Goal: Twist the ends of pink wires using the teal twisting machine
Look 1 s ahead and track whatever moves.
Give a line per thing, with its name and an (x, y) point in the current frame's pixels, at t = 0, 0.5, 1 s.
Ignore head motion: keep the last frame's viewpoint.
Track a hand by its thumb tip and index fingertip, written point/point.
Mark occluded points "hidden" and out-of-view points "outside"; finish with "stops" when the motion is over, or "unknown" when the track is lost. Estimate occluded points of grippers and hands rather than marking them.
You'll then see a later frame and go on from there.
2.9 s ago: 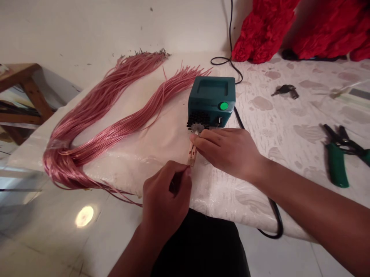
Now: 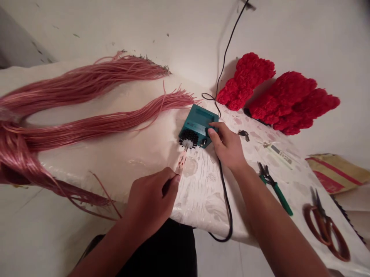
single pink wire: (116, 212) (110, 218) hidden
left hand: (174, 177)/(172, 188) (173, 183)/(167, 198) unknown

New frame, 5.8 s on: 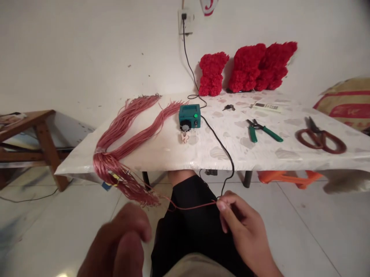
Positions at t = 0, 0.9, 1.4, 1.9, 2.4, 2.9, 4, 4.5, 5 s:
single pink wire: (194, 207) (204, 205) (162, 221) hidden hidden hidden hidden hidden hidden
single pink wire: hidden hidden hidden hidden hidden hidden (162, 135) (153, 177) (181, 163)
right hand: (222, 200)/(221, 212) (222, 201)/(221, 212) (219, 201)/(215, 213) (197, 210)/(216, 218) (200, 214)/(219, 221) (203, 213)/(221, 224) unknown

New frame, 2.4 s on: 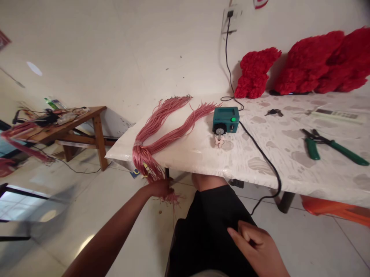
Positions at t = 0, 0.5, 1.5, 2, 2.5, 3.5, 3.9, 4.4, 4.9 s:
single pink wire: hidden hidden (194, 135) (186, 176) (223, 169) (240, 224) (239, 223) (236, 224) (234, 222)
left hand: (177, 187)/(176, 184) (179, 193)/(177, 192) (186, 147)/(184, 146) (169, 186)/(173, 191) (220, 180)/(226, 187) (234, 230)/(238, 259) (231, 230)/(225, 256) (229, 228)/(220, 249) (226, 224)/(228, 235)

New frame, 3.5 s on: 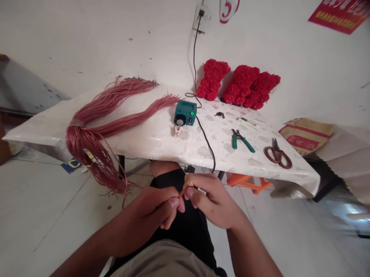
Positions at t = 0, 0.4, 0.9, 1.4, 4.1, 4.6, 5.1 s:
single pink wire: (183, 192) (183, 193) (181, 194) (180, 194) hidden (134, 157) (137, 161)
left hand: (177, 198)/(178, 219) (176, 199)/(168, 221) (175, 198)/(165, 217) (173, 197)/(173, 206) unknown
right hand: (188, 188)/(188, 208) (188, 193)/(188, 205) (187, 192)/(186, 202) (187, 195)/(189, 205) (171, 193)/(178, 192) (180, 196)/(185, 200) (186, 198)/(190, 204)

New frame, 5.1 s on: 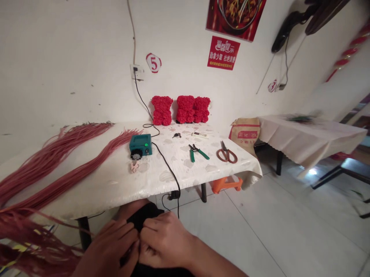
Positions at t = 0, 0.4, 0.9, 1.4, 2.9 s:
single pink wire: (75, 227) (77, 231) (136, 247) (133, 250) outside
left hand: (133, 237)/(132, 255) (136, 239)/(131, 260) (131, 247)/(120, 266) (130, 249)/(124, 266) (134, 243)/(127, 259)
right hand: (146, 242)/(150, 246) (148, 241)/(148, 246) (141, 242)/(149, 254) stops

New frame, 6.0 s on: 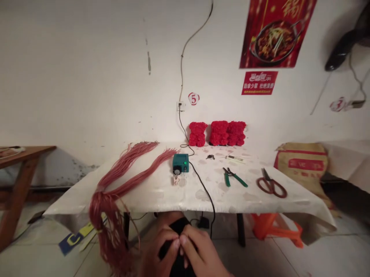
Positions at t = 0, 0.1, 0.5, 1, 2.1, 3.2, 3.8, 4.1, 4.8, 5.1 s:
single pink wire: (138, 235) (138, 239) (137, 233) (177, 228) (182, 237) (185, 254) (184, 271) (184, 269) (187, 260) (186, 256)
right hand: (180, 237)/(182, 254) (181, 235)/(184, 255) (184, 234)/(186, 252) (200, 217)/(198, 237) (187, 240)/(182, 238) (195, 242)/(193, 251) (197, 244)/(195, 252) (195, 244)/(193, 251) (195, 245)/(188, 243) (191, 243)/(187, 248)

